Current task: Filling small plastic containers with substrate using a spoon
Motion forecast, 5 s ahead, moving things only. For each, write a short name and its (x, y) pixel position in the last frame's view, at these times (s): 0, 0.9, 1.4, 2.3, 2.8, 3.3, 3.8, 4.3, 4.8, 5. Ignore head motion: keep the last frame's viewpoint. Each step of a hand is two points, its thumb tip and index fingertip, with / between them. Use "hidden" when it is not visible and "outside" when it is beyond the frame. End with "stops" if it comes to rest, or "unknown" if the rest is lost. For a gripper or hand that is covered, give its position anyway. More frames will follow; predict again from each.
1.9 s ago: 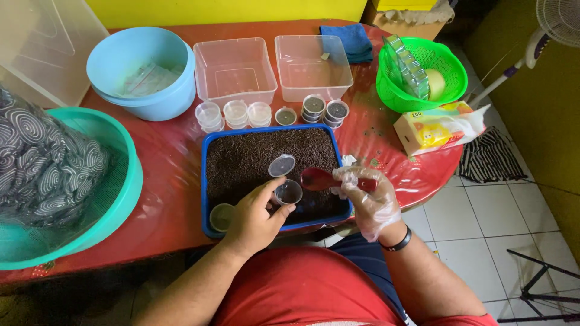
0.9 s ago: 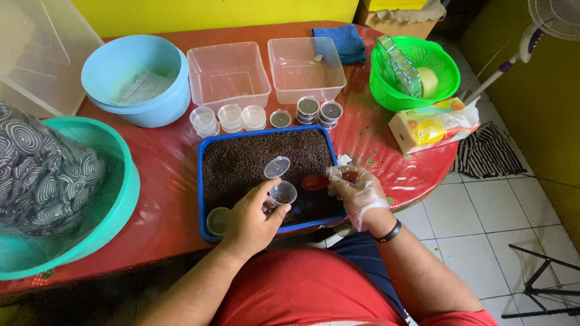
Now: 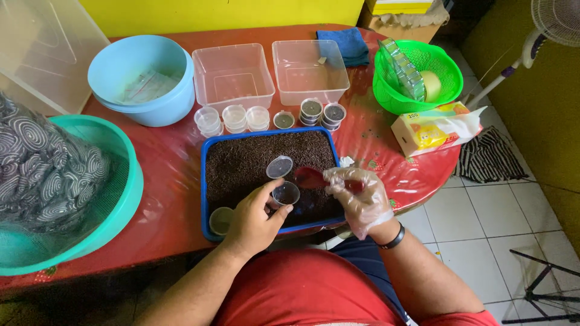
red plastic spoon: (324, 181) (338, 192) (335, 178) (329, 179) (325, 184) (327, 173) (328, 180) (336, 187) (333, 176) (333, 174)
right hand: (332, 179)/(330, 171) (341, 189)/(340, 186) (339, 176)/(339, 172) (335, 170)/(335, 172) (326, 180)/(328, 177) (332, 171)/(330, 168) (333, 178)/(334, 172) (341, 183)/(343, 180) (340, 172)/(342, 170) (338, 172)/(338, 167)

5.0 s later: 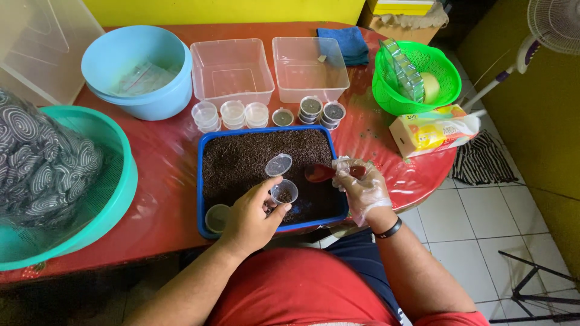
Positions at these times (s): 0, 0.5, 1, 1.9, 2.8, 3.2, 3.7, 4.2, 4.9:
red plastic spoon: (331, 173) (314, 189) (329, 190) (329, 182) (345, 191) (342, 182) (323, 188) (340, 188) (340, 178)
right hand: (336, 171)/(336, 166) (317, 190)/(315, 191) (331, 186)/(335, 184) (337, 178)/(334, 175) (352, 189)/(355, 185) (349, 180)/(349, 175) (333, 191)/(331, 187) (347, 188)/(351, 184) (346, 178)/(346, 173)

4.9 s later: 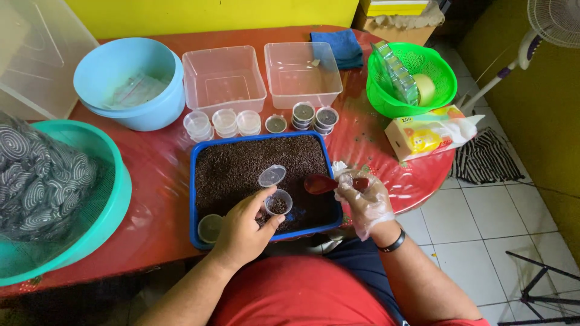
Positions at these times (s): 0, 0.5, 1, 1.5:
red plastic spoon: (333, 185) (331, 187) (317, 194) (317, 193)
right hand: (339, 184)/(339, 180) (338, 195)/(335, 192) (321, 191)/(321, 189) (320, 190)/(317, 187)

